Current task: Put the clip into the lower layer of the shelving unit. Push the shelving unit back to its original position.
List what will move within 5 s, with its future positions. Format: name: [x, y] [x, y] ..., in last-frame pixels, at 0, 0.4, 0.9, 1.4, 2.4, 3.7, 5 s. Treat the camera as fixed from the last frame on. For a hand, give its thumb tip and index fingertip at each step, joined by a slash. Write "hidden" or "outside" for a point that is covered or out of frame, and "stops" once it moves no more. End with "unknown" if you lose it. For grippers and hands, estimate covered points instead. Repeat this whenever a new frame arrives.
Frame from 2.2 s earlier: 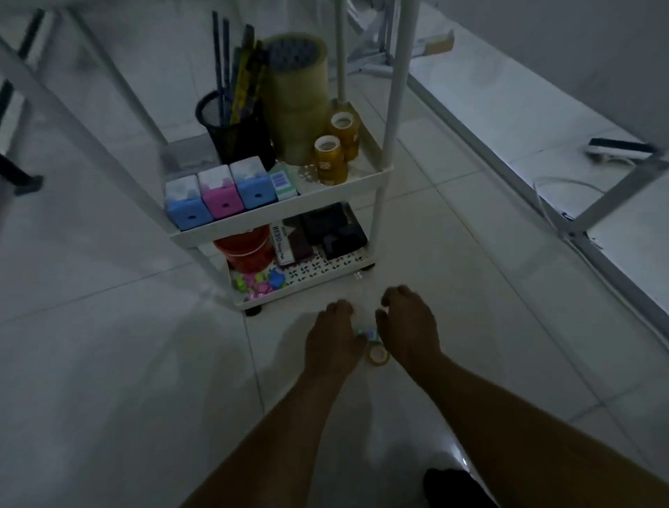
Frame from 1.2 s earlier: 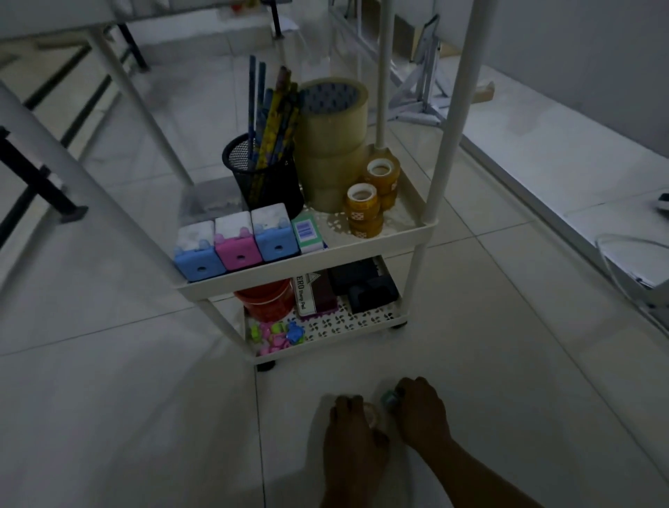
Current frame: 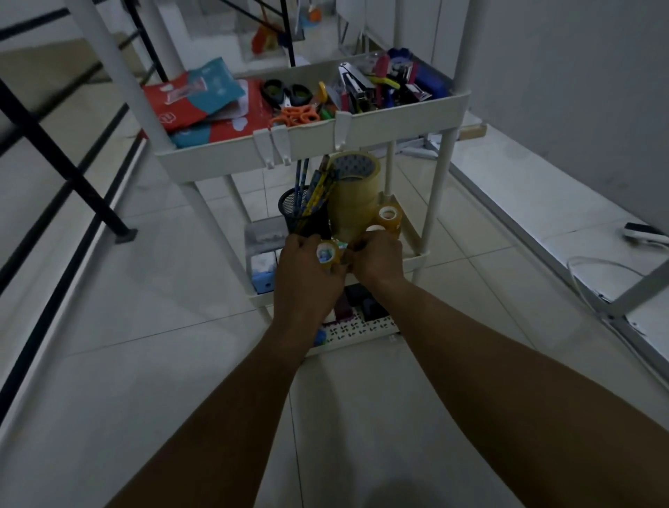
small yellowish tape roll: [327, 253] [334, 250] hidden hidden [343, 240] stops
small tape roll with green label: [342, 247] hidden hidden hidden [364, 260] stops
left hand: [336, 262]/[325, 249] [341, 256]/[330, 243] [361, 246]/[347, 229] [358, 253]/[353, 239] [272, 341]/[281, 351] [280, 329]/[277, 324] [199, 223]/[214, 230]
right hand: [343, 248]/[349, 248] [353, 236]/[351, 247] [387, 215]/[390, 221] [399, 215]/[398, 219] [424, 298]/[413, 310] [420, 279]/[412, 284] [470, 160]/[450, 169]

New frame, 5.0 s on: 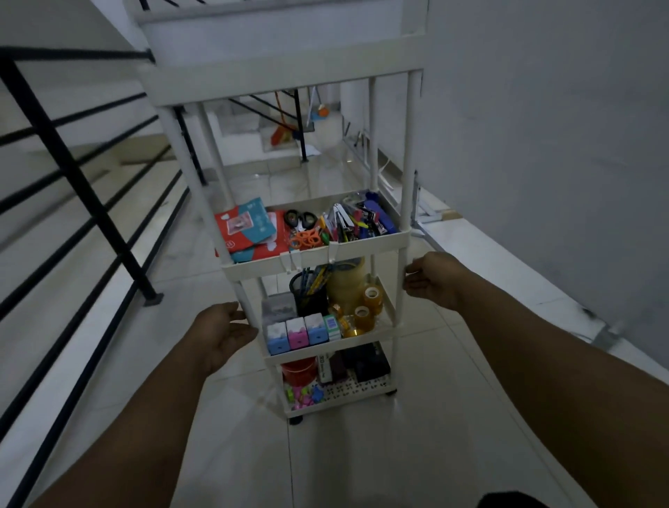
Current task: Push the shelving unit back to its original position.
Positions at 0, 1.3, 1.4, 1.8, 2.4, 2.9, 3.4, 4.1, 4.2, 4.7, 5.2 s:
white wheeled shelving unit: [317, 246] [317, 246] [317, 246] [317, 246] [317, 246] [317, 246] [317, 246] [317, 246] [317, 246] [310, 256] [312, 259]
left hand: [238, 304]/[247, 308] [184, 145]/[184, 152] [160, 109]/[166, 113] [149, 87]/[162, 103] [191, 195]/[200, 193] [214, 265]/[238, 280] [222, 243]/[240, 249] [265, 349]/[270, 341] [267, 347]/[271, 342] [271, 361]/[269, 349] [273, 358]/[271, 343]
right hand: [415, 266]/[405, 269] [417, 114]/[413, 124] [414, 79]/[412, 91] [417, 51]/[418, 67] [419, 155]/[414, 147] [416, 220]/[406, 223] [408, 218]/[399, 221] [407, 312]/[396, 328] [405, 314]/[397, 332] [399, 316]/[396, 322] [401, 322]/[399, 326]

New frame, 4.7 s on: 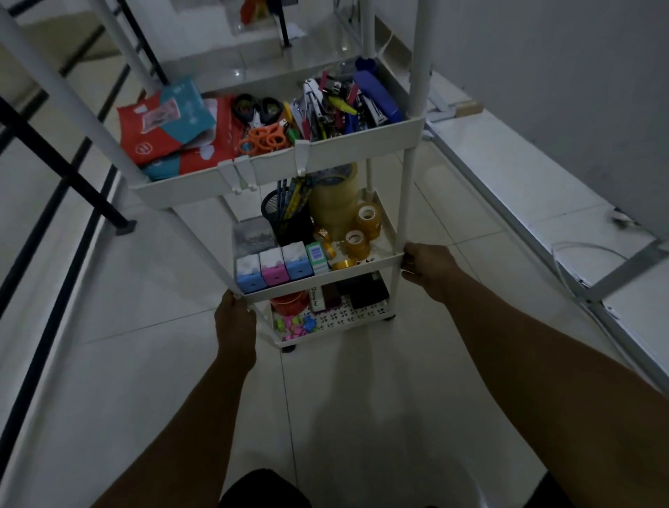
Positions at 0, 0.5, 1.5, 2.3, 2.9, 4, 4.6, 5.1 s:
white wheeled shelving unit: [291, 170] [293, 169] [335, 158] [372, 146] [384, 133] [395, 122] outside outside
left hand: [246, 303]/[244, 287] [249, 299]/[245, 281] [272, 263]/[278, 245] [299, 214]/[311, 202] [315, 190]/[326, 180] [312, 181]/[317, 174] [276, 51]/[276, 40] outside
right hand: [402, 243]/[398, 249] [404, 251]/[401, 256] [426, 269]/[424, 282] [421, 280]/[413, 291] [409, 270]/[406, 278] [402, 274]/[397, 274] [418, 176]/[413, 181] outside/[451, 27]

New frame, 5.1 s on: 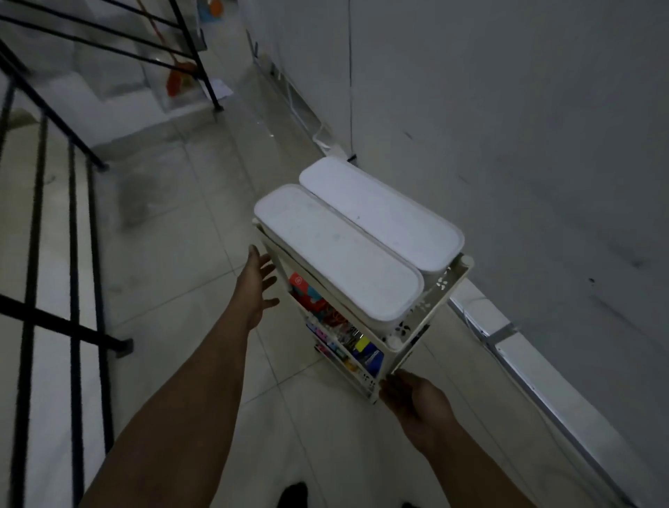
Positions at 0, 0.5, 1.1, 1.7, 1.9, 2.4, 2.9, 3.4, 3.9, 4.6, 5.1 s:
white wheeled shelving unit: [353, 299] [333, 278] [348, 278] [368, 298] [370, 297] [362, 287] [359, 285] [365, 278] [381, 268] [409, 250] [434, 237]
left hand: [252, 242]/[273, 253] [261, 210]/[269, 226] [276, 247]/[289, 252] [277, 279]/[274, 278] [280, 290]/[287, 286] [291, 294]/[300, 283] [294, 289]/[300, 284] [299, 278]/[306, 273] [315, 264]/[322, 257] [343, 247]/[349, 241] [366, 235]/[371, 229]
right hand: [396, 378]/[391, 374] [396, 354]/[388, 345] [386, 353]/[390, 356] [375, 376]/[385, 373] [361, 375]/[380, 366] [364, 359]/[366, 353] [366, 365]/[367, 353] [365, 358]/[365, 346] [377, 343]/[377, 332] [401, 324]/[404, 310] [426, 311]/[435, 303]

